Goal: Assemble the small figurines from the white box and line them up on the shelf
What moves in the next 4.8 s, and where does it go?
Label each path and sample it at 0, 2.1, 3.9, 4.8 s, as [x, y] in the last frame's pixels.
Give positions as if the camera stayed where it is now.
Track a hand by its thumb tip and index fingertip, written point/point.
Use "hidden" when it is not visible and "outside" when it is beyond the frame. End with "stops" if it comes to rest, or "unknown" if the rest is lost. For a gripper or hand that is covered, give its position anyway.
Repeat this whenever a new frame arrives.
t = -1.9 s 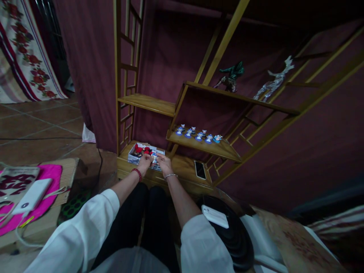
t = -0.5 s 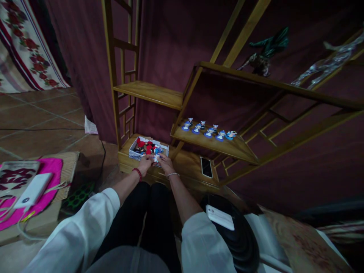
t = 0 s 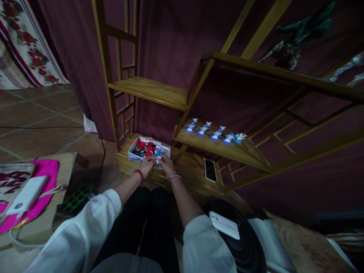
small purple and white figurine: [158, 159] [163, 155] [164, 158] [167, 176]
light blue round base: hidden hidden [157, 160] [159, 182]
left hand: [156, 161]/[157, 159] [156, 155]/[157, 156] [156, 158]/[155, 157] [157, 179]/[159, 177]
right hand: [158, 159]/[159, 155] [161, 154]/[162, 153] [164, 156]/[165, 152] [168, 176]/[170, 168]

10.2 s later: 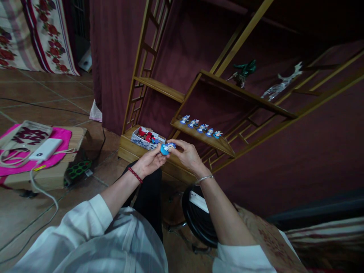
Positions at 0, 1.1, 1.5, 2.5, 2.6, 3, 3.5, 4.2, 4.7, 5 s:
small purple and white figurine: [170, 146] [173, 147] [174, 148] [171, 148] [171, 148] [170, 149] [170, 150] [174, 146] [178, 145] [183, 143]
light blue round base: [164, 151] [166, 150] [167, 151] [166, 152] [166, 152] [166, 153] [165, 153] [168, 151] [173, 149] [179, 147]
left hand: [161, 145]/[165, 147] [165, 149]/[164, 146] [165, 150]/[165, 145] [164, 149]/[165, 148] [164, 148]/[165, 148] [162, 147]/[167, 148] [162, 147]/[167, 150] [165, 148]/[169, 147] [170, 148]/[173, 146] [175, 146]/[178, 144]
right hand: [170, 149]/[166, 143] [171, 149]/[172, 145] [171, 148]/[173, 147] [170, 150]/[168, 145] [170, 150]/[168, 145] [169, 151]/[167, 146] [169, 151]/[165, 146] [171, 150]/[172, 142] [176, 149]/[177, 138] [182, 147]/[183, 139]

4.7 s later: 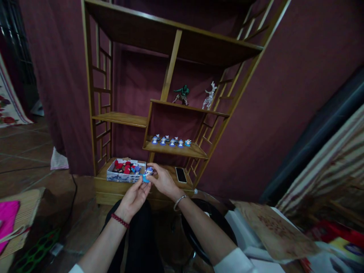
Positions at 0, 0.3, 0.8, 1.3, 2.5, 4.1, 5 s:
small purple and white figurine: [149, 172] [154, 168] [157, 162] [158, 157] [157, 143] hidden [140, 163]
light blue round base: [146, 178] [151, 174] [155, 168] [156, 162] [156, 148] [144, 162] [138, 168]
left hand: [143, 178]/[145, 175] [148, 173]/[150, 170] [152, 167]/[155, 164] [154, 160]/[156, 158] [154, 150]/[153, 146] [144, 163]/[142, 159] [135, 165]/[134, 163]
right hand: [148, 178]/[146, 166] [153, 173]/[152, 164] [155, 171]/[156, 158] [157, 163]/[158, 153] [154, 149]/[156, 141] unknown

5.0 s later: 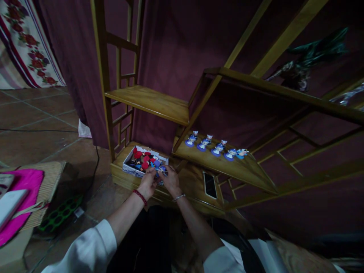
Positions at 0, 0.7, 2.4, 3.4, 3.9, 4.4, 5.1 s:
light blue round base: [159, 174] [156, 174] [140, 165] [140, 165] [140, 165] [140, 165] hidden

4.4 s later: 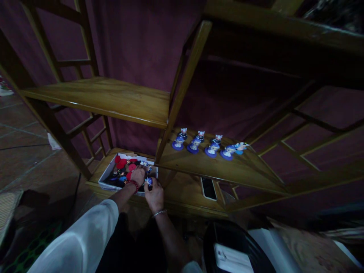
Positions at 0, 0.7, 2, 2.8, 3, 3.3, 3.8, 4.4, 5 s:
small purple and white figurine: [149, 182] [150, 182] [146, 194] [146, 206] [144, 213] [141, 224] [137, 251] [140, 250] [143, 225]
purple round base: hidden [142, 181] [135, 196] [132, 216] [130, 220] [126, 231] [120, 265] outside [124, 241]
left hand: [145, 173]/[146, 172] [143, 172]/[142, 171] [136, 194]/[134, 196] [128, 214]/[135, 199] [125, 216]/[133, 205] [119, 230]/[127, 219] [115, 263]/[119, 251] [123, 269]/[117, 267] [122, 231]/[128, 229]
right hand: [148, 183]/[148, 180] [149, 183]/[148, 179] [143, 199]/[145, 190] [140, 213]/[143, 199] [138, 221]/[140, 206] [134, 235]/[137, 216] [131, 267]/[132, 240] [134, 264]/[135, 239] [139, 235]/[141, 218]

